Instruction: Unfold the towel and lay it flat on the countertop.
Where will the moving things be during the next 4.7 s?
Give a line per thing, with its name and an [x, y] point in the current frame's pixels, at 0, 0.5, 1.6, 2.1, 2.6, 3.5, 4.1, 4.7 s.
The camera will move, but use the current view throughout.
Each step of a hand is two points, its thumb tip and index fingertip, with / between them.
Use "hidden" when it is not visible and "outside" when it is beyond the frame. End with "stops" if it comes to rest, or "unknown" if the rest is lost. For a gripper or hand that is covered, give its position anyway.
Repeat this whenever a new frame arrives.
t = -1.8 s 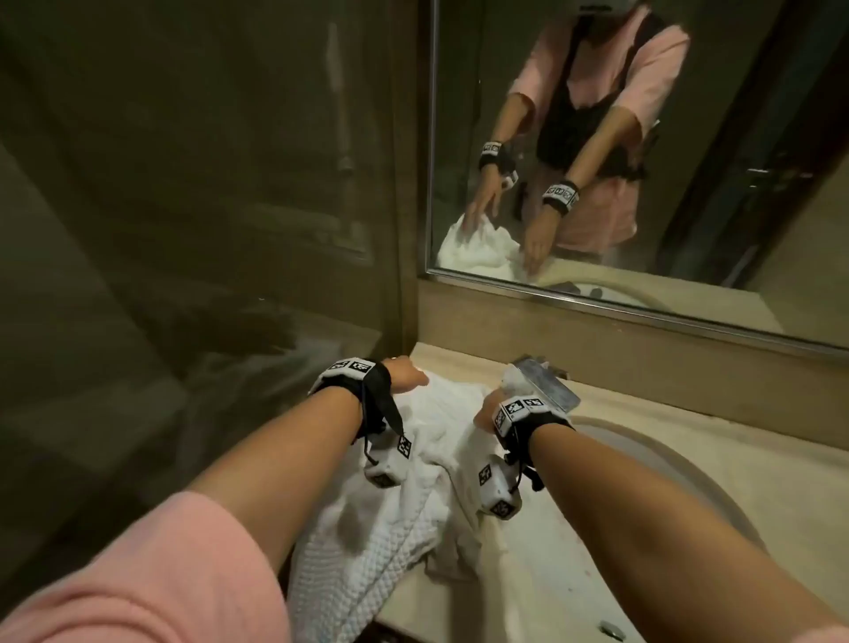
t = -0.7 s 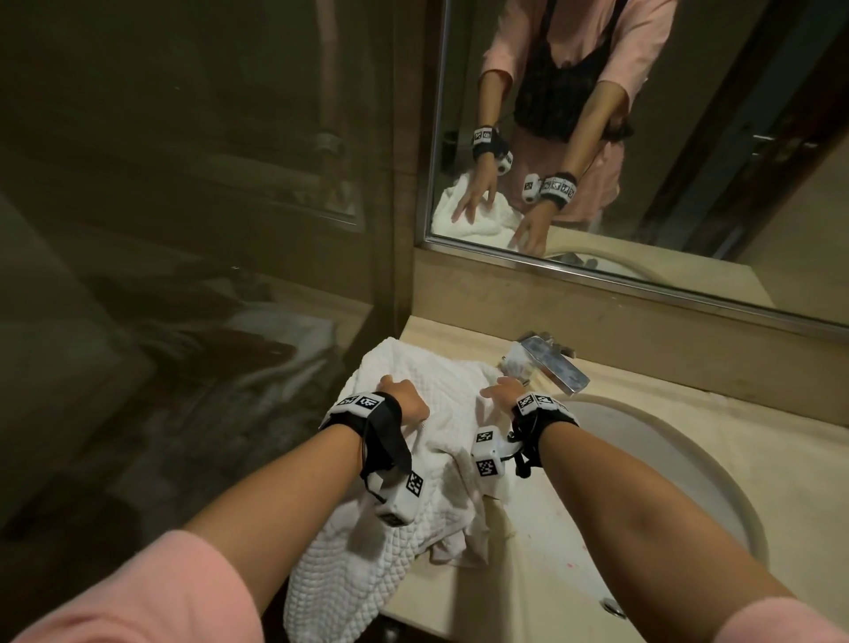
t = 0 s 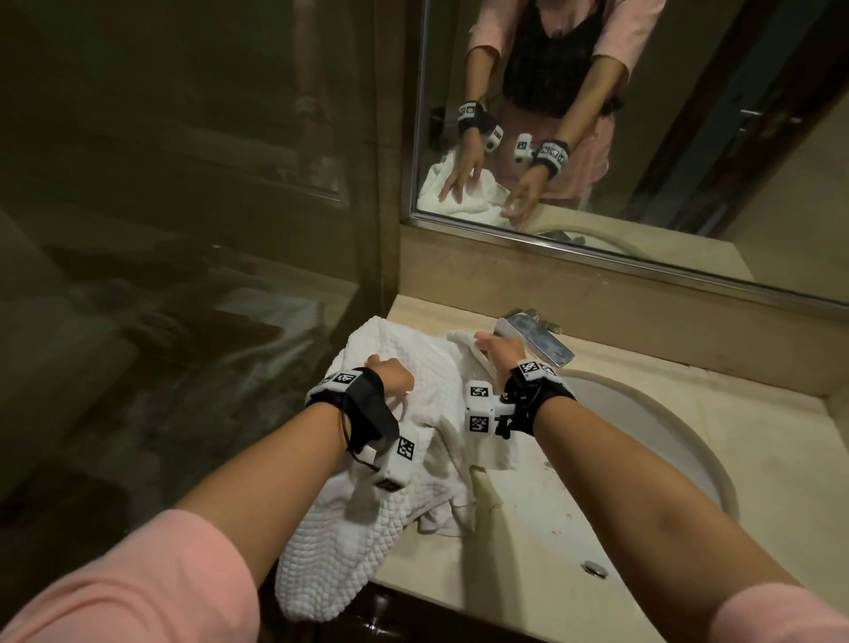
white textured towel: [385, 464] [390, 468] [410, 458] [440, 429] [529, 424] hidden hidden hidden
left hand: [403, 380]/[396, 385] [400, 358]/[387, 354] [471, 273]/[476, 273] [556, 96]/[588, 87] outside unknown
right hand: [473, 340]/[473, 340] [479, 321]/[478, 301] [480, 326]/[477, 344] [593, 125]/[511, 187] [759, 84]/[667, 99] unknown

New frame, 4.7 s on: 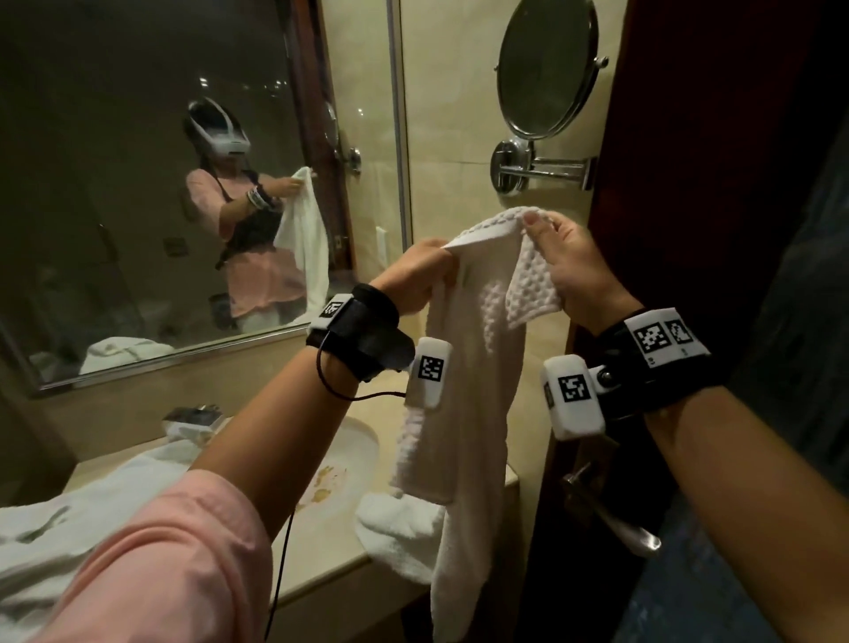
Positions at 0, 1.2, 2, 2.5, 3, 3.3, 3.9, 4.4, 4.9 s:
white textured towel: [471, 418] [363, 458] [389, 470] [385, 475] [368, 483] [376, 481] [386, 449] [355, 418] [343, 419]
left hand: [451, 277]/[471, 274] [263, 278]/[268, 284] [234, 343]/[245, 332] [199, 342]/[219, 344] [193, 361]/[228, 346] [200, 381]/[225, 352] [211, 304]/[221, 300] [228, 300]/[232, 297] [235, 318]/[242, 319]
right hand: [525, 214]/[513, 222] [467, 282]/[461, 269] [492, 301]/[500, 289] [485, 307]/[494, 293] [479, 312]/[486, 310] [493, 304]/[493, 307] [486, 262]/[484, 252] [434, 267]/[432, 259] [403, 283]/[404, 278]

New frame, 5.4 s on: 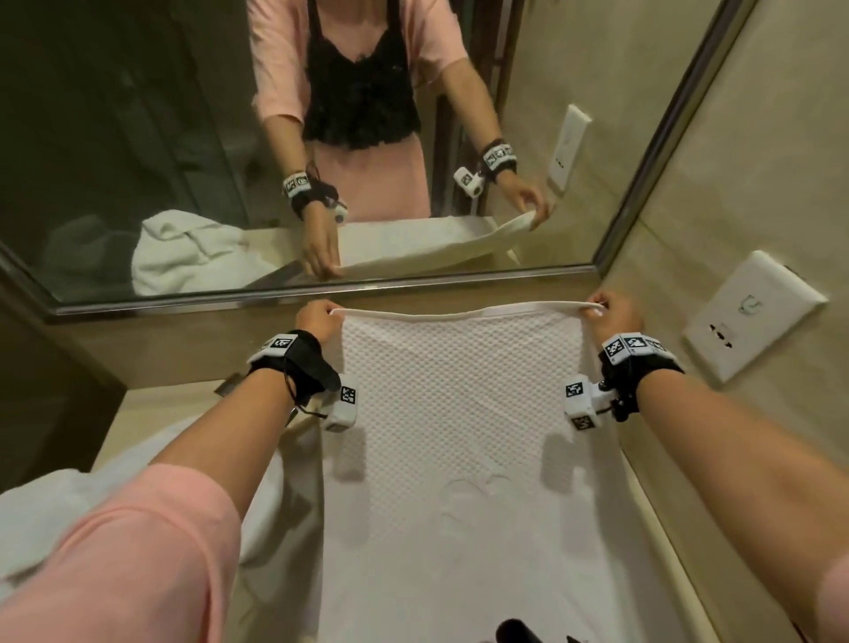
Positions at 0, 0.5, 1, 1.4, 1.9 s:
white textured towel: [478, 491] [478, 477] [473, 472] stops
left hand: [339, 313]/[344, 314] [349, 344]/[349, 351] [352, 362]/[349, 370] [353, 365]/[351, 368] [354, 374]/[353, 376]
right hand: [585, 311]/[583, 311] [565, 335]/[564, 340] [562, 346]/[556, 344] [561, 347]/[558, 345] [565, 352]/[567, 344]

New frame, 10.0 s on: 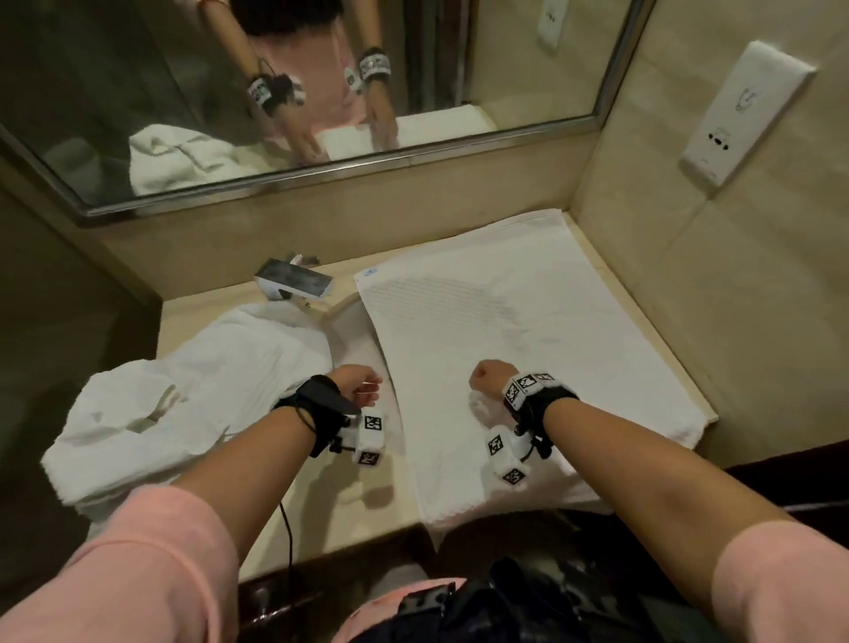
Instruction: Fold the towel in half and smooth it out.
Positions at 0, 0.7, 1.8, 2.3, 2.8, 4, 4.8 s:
white textured towel: [524, 358] [507, 358] [520, 344] [539, 350] [579, 361] [570, 349] [563, 346]
left hand: [375, 381]/[379, 386] [396, 383]/[395, 389] [419, 334]/[404, 311] [456, 287]/[428, 254] [516, 259]/[490, 218] [522, 256]/[526, 255] [478, 240]/[475, 230]
right hand: [473, 381]/[477, 390] [411, 429]/[403, 422] [484, 423]/[490, 417] [547, 410]/[550, 419] [631, 365]/[630, 384] [634, 338]/[649, 344] [569, 251]/[562, 236]

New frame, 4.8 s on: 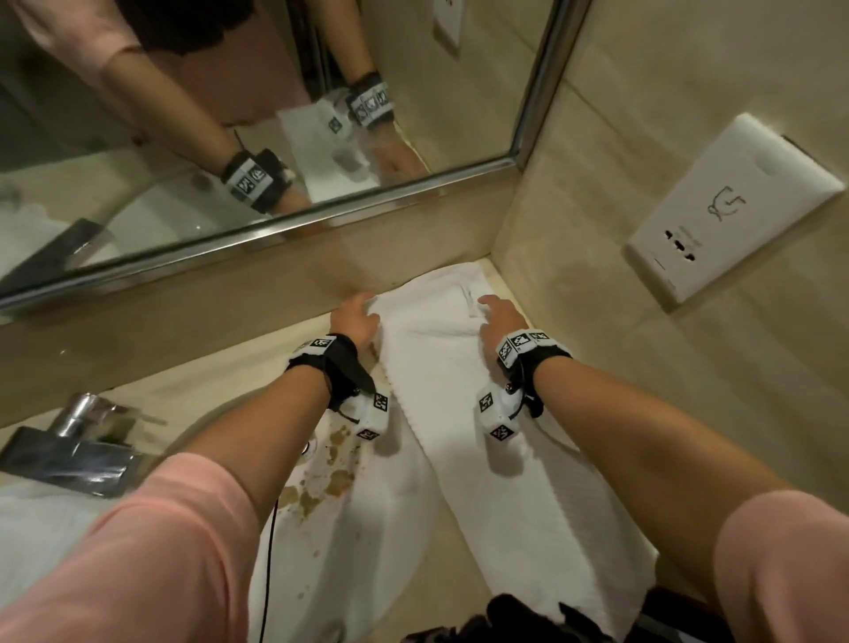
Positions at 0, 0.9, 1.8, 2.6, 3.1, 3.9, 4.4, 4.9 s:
white textured towel: [491, 444] [493, 428] [485, 418] [487, 419] [480, 427] [500, 462] [519, 494] [517, 491]
left hand: [376, 315]/[373, 296] [366, 296]/[361, 304] [360, 298]/[351, 301] [357, 298]/[353, 301] [342, 340]/[346, 337] [437, 501]/[445, 512] [472, 604]/[482, 631] [493, 590]/[495, 597]
right hand: [490, 325]/[481, 300] [473, 267]/[482, 270] [473, 262]/[478, 264] [484, 266]/[479, 258] [527, 335]/[513, 319] [616, 551]/[624, 518] [631, 572]/[647, 556] [629, 542]/[642, 569]

